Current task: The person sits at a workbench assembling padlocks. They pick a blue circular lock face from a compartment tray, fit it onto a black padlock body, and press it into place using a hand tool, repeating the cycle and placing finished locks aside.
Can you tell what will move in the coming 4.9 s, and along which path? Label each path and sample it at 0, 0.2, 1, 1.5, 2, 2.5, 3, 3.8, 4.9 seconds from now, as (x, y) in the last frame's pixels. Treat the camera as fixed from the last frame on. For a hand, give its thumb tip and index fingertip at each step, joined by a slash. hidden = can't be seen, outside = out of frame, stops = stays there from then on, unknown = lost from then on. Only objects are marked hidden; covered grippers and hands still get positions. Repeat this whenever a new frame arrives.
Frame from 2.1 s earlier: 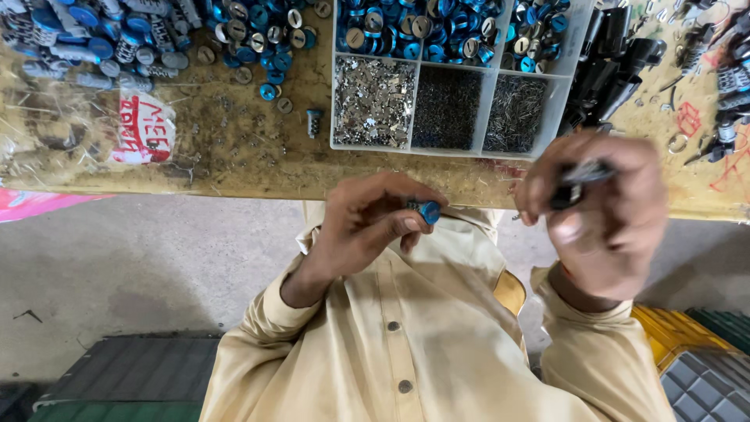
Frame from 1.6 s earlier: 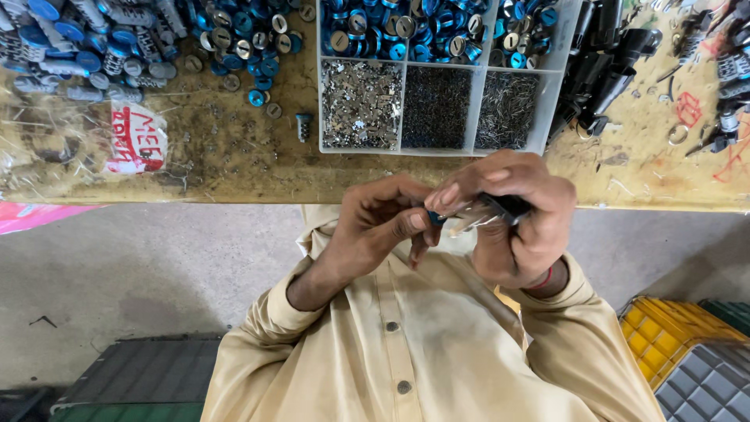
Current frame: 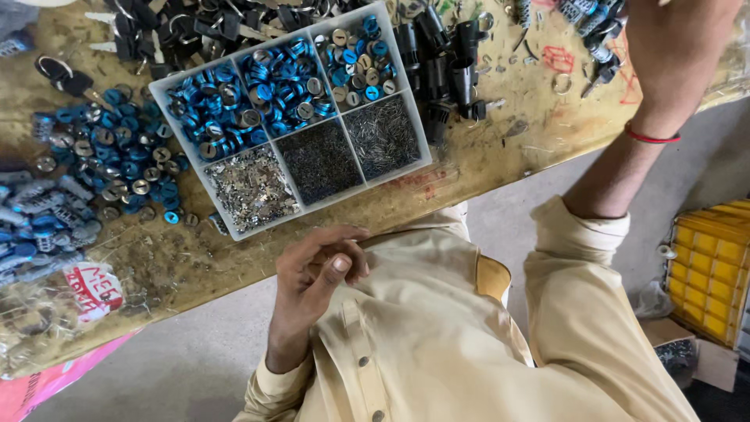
blue-capped lock cylinder: hidden hidden hidden (555, 37) (360, 239) (345, 258) (25, 252) hidden hidden
left hand: (348, 256)/(358, 231) (362, 245)/(375, 226) (351, 226)/(360, 207) (345, 236)/(358, 213) (362, 248)/(369, 225) (339, 263)/(351, 238) (24, 249)/(11, 251) (333, 184)/(296, 154) (335, 190)/(322, 164)

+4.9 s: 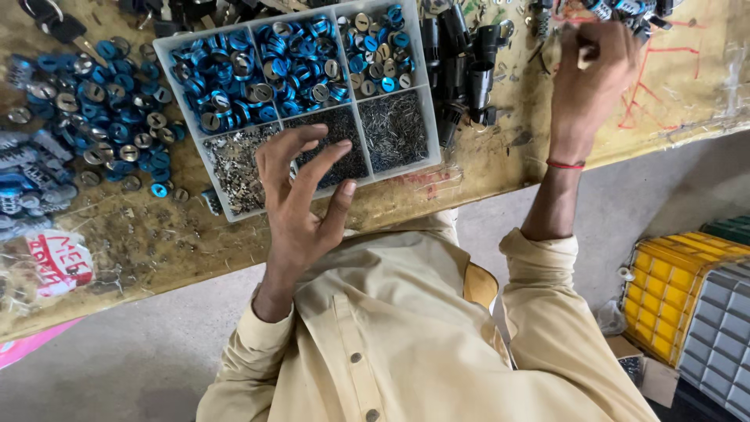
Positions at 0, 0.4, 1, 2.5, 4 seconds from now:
grey lock cylinder: hidden hidden hidden (613, 81) (592, 98)
bunch of black-headed keys: hidden hidden hidden (623, 93) (566, 117)
left hand: (351, 177)/(344, 147) (349, 177)/(346, 151) (349, 178)/(348, 156) (353, 182)/(353, 161) (360, 180)/(365, 161)
right hand: (569, 6)/(586, 17) (630, 1)/(646, 3) (624, 20)/(623, 24) outside (598, 124)/(598, 82)

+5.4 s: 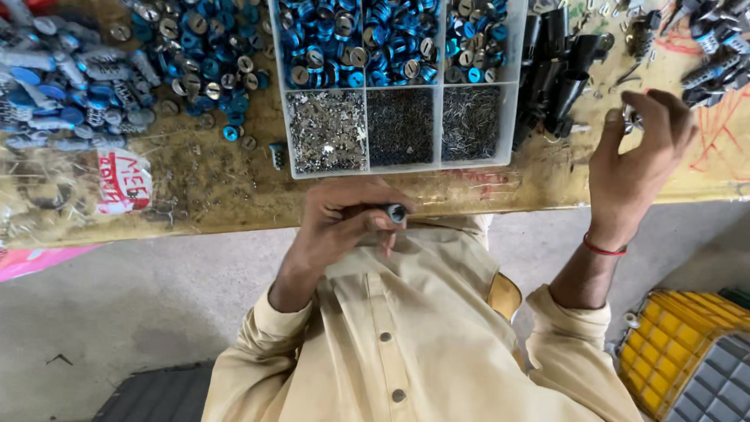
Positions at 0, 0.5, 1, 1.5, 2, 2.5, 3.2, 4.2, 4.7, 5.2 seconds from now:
grey lock cylinder: (395, 213) (371, 224) (349, 222) (368, 213) (404, 216) (413, 218) (398, 214) (377, 196) (376, 189) (379, 186)
tiny metal spring: hidden hidden hidden (414, 155) (415, 149) (423, 152) (421, 157) (404, 173) (402, 170) (420, 154)
left hand: (391, 221)/(407, 205) (371, 226)/(383, 216) (352, 223)/(364, 212) (383, 219)/(385, 193) (415, 223)/(414, 198) (423, 227)/(422, 201) (413, 226)/(414, 197) (382, 200)/(391, 183) (378, 197)/(390, 183) (383, 194)/(395, 176)
right hand: (615, 123)/(623, 106) (429, 158)/(406, 141) (402, 160)/(409, 151) (425, 157)/(420, 157) (429, 150)/(419, 152) (431, 157)/(430, 156) (432, 159)/(420, 158) (412, 172)/(405, 164) (414, 169)/(412, 161) (429, 146)/(433, 142)

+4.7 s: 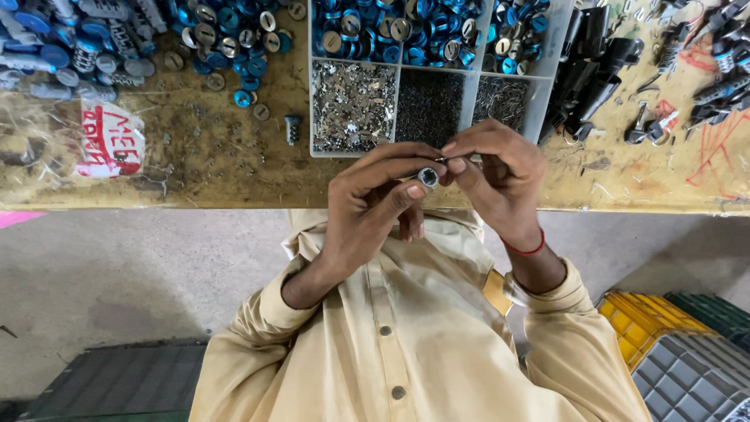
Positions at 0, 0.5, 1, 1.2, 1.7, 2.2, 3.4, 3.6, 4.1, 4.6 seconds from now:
grey lock cylinder: (427, 177) (429, 174) (417, 169) (414, 170) (422, 180) (434, 193) (425, 198) (422, 198) (420, 186) (427, 205)
tiny metal spring: (443, 158) (464, 143) (470, 133) (467, 136) (466, 158) (443, 183) hidden hidden hidden hidden
left hand: (420, 185)/(433, 171) (424, 182)/(439, 164) (413, 177)/(427, 159) (409, 177)/(423, 160) (417, 188)/(432, 168) (423, 197)/(435, 196) (420, 203)/(428, 195) (414, 200)/(424, 191) (418, 194)/(430, 167) (419, 203)/(433, 198)
right hand: (456, 159)/(456, 150) (476, 136)/(481, 131) (479, 137)/(471, 122) (474, 137)/(472, 124) (475, 160)/(469, 145) (453, 180)/(446, 174) (440, 199)/(443, 182) (441, 201)/(437, 183) (436, 198)/(444, 191) unknown

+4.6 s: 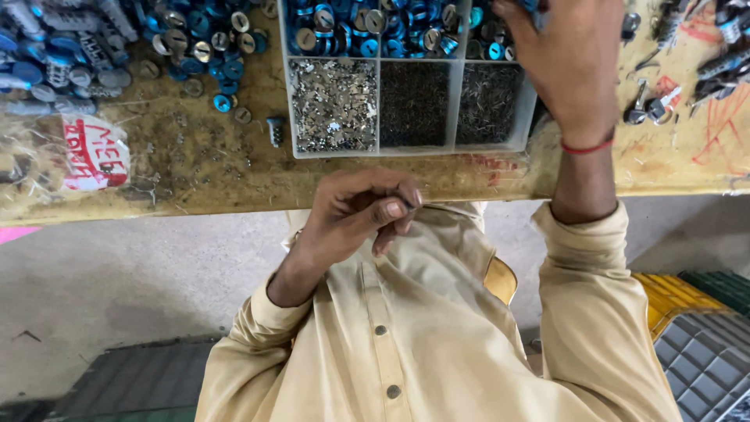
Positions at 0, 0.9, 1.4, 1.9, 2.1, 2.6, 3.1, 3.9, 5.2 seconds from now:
grey lock cylinder: (409, 205) (438, 202) (436, 192) (449, 191) (447, 200) (446, 212) (447, 210) (547, 305) hidden
bunch of black-headed keys: (647, 109) (647, 109) (647, 109) (663, 116) (703, 111) (473, 214) hidden hidden hidden
blue circular lock face: hidden (443, 198) (444, 192) (454, 194) (453, 203) (453, 215) (451, 210) (568, 300) hidden
left hand: (400, 203)/(414, 197) (424, 204)/(434, 195) (441, 198)/(453, 183) (442, 193)/(459, 183) (446, 203)/(461, 191) (447, 217)/(461, 200) (439, 212)/(455, 193) (441, 173)/(459, 156) (455, 168)/(476, 142)

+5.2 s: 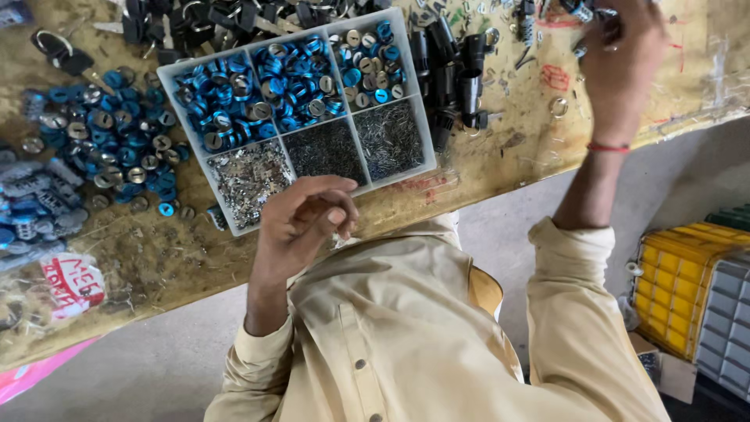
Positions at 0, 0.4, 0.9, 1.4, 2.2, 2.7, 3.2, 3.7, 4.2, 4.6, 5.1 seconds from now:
blue-capped lock cylinder: hidden outside (429, 196) (357, 226) (287, 263) (199, 302) (177, 291) (123, 299) (166, 303) (253, 258) (320, 246)
bunch of black-headed keys: hidden hidden (456, 205) (401, 224) hidden hidden hidden hidden (120, 190) (518, 91) hidden
left hand: (345, 210)/(352, 184) (337, 204)/(349, 186) (383, 232)/(372, 185) (352, 238)/(353, 213) (280, 270)/(286, 252) (214, 300)/(210, 272) (181, 300)/(164, 279) (127, 308)/(117, 288) (154, 316)/(174, 286) (237, 263)/(259, 249) (300, 242)/(319, 233)
right hand: (597, 19)/(598, 7) outside (446, 160)/(424, 160) (386, 233)/(380, 211) (342, 249)/(308, 247) (247, 309)/(187, 305) (227, 292)/(172, 285) (167, 297)/(112, 283) (102, 196)/(87, 191) (501, 90)/(493, 66) (409, 86)/(407, 78)

